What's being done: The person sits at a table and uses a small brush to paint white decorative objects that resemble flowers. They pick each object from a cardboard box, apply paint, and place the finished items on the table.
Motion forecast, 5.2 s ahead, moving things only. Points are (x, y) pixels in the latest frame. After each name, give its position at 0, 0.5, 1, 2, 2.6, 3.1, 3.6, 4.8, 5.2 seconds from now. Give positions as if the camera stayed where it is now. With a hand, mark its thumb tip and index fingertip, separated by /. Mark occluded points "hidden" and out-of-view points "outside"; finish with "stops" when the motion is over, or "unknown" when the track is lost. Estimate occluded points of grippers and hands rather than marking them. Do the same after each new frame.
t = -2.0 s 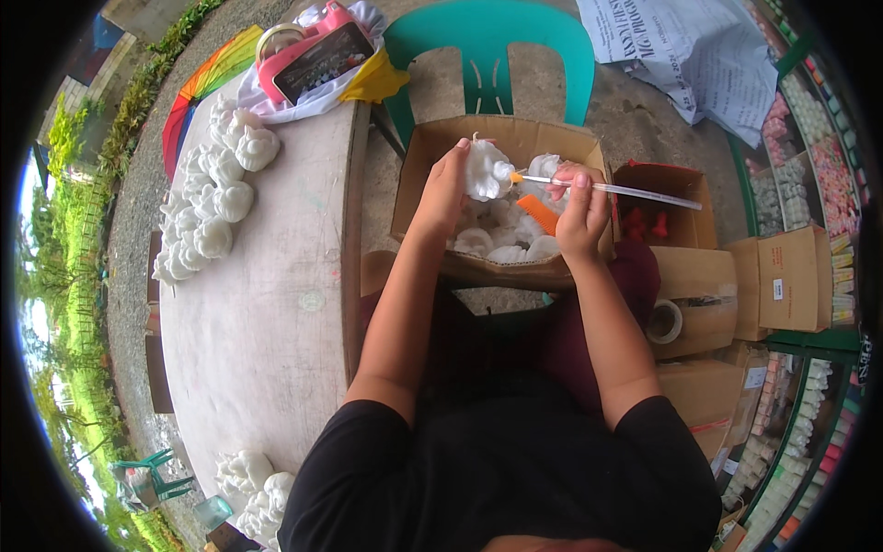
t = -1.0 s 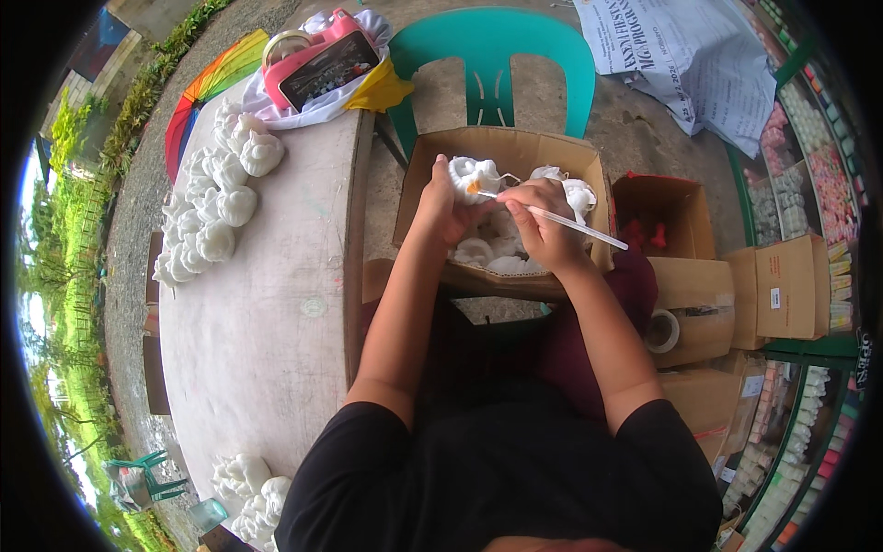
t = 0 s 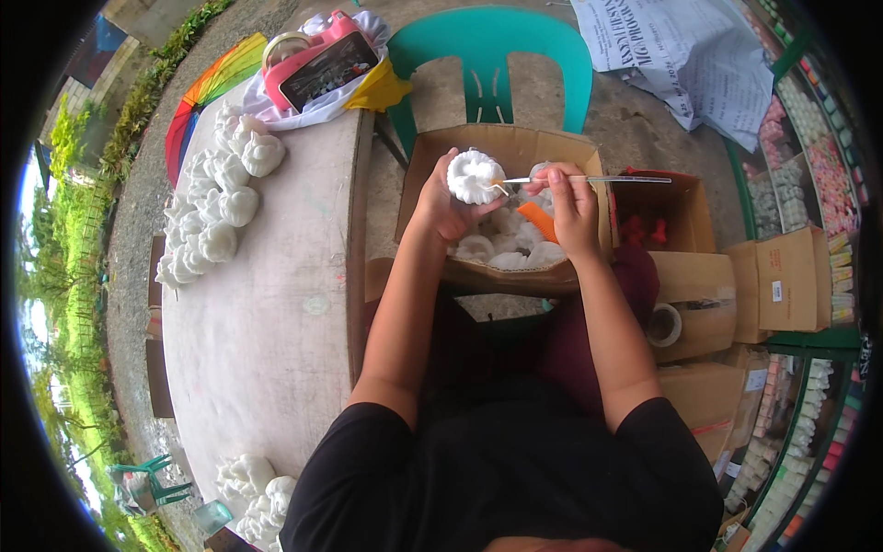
white flower-shaped candle: (475, 177) (485, 182) (490, 200) (475, 163) (459, 151) (474, 150) (468, 152) (477, 175) (476, 172)
small white-handled paintbrush: (582, 179) (596, 170) (603, 172) (560, 224) (533, 141) hidden hidden hidden hidden
orange utility knife: (538, 219) (538, 219) (538, 219) (538, 219) (538, 219) (541, 229) (543, 235) (515, 191) (517, 188)
left hand: (454, 150)/(484, 156) (463, 147)/(493, 161) (471, 151)/(500, 176) (445, 143)/(492, 152) (425, 141)/(466, 140) (450, 143)/(469, 145) (453, 145)/(470, 148) (462, 146)/(482, 153) (459, 144)/(485, 150)
right hand: (554, 173)/(539, 175) (565, 160)/(552, 163) (566, 162)/(559, 163) (516, 201)/(516, 191) (528, 168)/(539, 183) (519, 216)/(525, 203) (525, 210)/(531, 201) (501, 191)/(498, 145) (499, 185)/(497, 142)

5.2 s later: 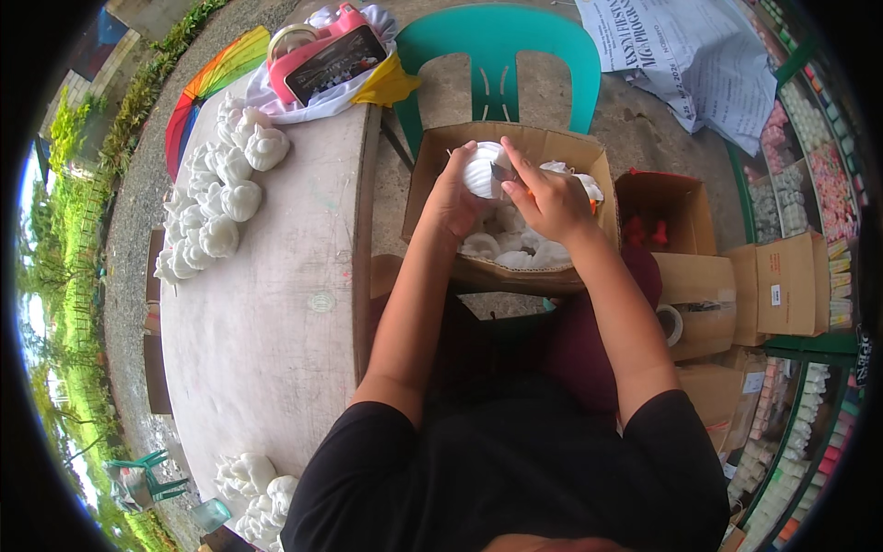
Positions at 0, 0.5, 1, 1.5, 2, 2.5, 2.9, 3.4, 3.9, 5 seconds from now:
left hand: (468, 141)/(494, 148) (467, 146)/(486, 146) (462, 144)/(486, 145) (470, 146)/(481, 134) (474, 150)/(475, 132) (467, 144)/(479, 137) (471, 142)/(490, 139) (493, 148)/(489, 131) (492, 151)/(485, 134) (475, 145)/(487, 138)
right hand: (509, 184)/(507, 140) (510, 189)/(506, 144) (507, 184)/(505, 140) (510, 184)/(509, 137) (515, 184)/(507, 141) (509, 182)/(503, 141) (509, 179)/(505, 138) (530, 176)/(518, 138) (530, 171)/(514, 140) (513, 192)/(515, 143)

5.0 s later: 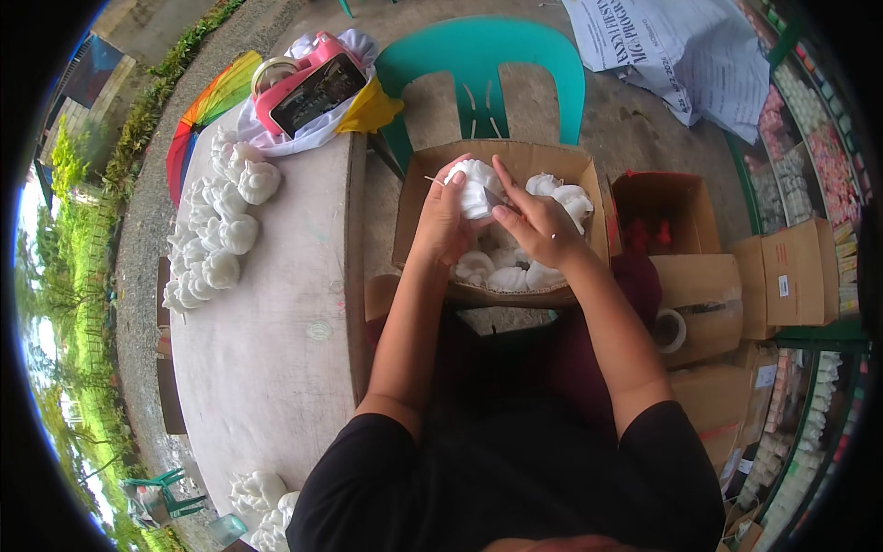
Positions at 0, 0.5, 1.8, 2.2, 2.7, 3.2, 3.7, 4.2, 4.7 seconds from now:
white flower-shaped candle: (473, 188) (474, 188) (482, 191) (493, 193) (493, 199) (485, 202) (469, 195) (464, 203) (470, 207)
orange utility knife: hidden hidden (543, 218) (547, 210) (543, 191) (535, 203) (533, 202) (539, 215) (544, 210)
left hand: (457, 168)/(471, 158) (463, 179)/(462, 153) (472, 175)/(476, 157) (483, 177)/(483, 158) (481, 179)/(487, 168) (481, 183)/(477, 172) (448, 173)/(469, 174) (453, 176)/(462, 179) (466, 188)/(469, 186)
right hand: (498, 212)/(497, 162) (502, 207)/(498, 157) (513, 190)/(504, 171) (513, 190)/(518, 182) (516, 186)/(519, 184) (506, 200)/(510, 198) (507, 201)/(508, 162) (500, 218)/(486, 162) (499, 209)/(497, 152)

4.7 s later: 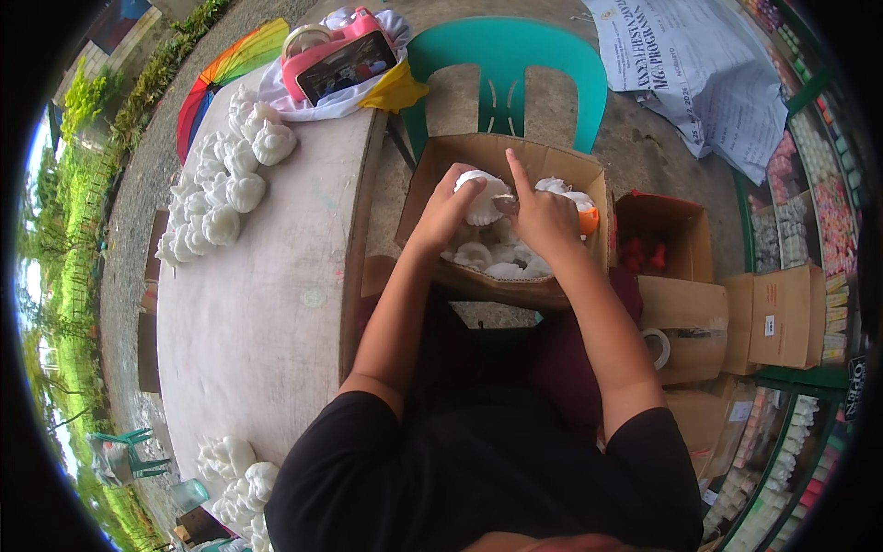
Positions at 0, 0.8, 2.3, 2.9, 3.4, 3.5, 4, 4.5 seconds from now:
white flower-shaped candle: (481, 197) (475, 193) hidden (264, 237) stops
orange utility knife: (549, 214) (543, 215) (535, 238) (530, 232) stops
open cardboard box of white candles: (502, 218) (502, 218) (502, 218) (501, 221) (501, 222) (500, 223) (503, 210) (503, 170)
left hand: (480, 179)/(482, 177) (467, 173)/(473, 175) (324, 194)/(294, 168) (418, 272)/(425, 264) (452, 266)/(463, 269) (460, 270)/(467, 265) (447, 260)/(460, 255) (439, 224)/(459, 220)
right hand: (508, 204)/(515, 150) (506, 207)/(504, 152) (571, 244)/(570, 239) (587, 279)/(576, 271) (600, 259)/(576, 265) (608, 239)/(587, 238) (598, 236)/(589, 214) (592, 179)/(583, 156)

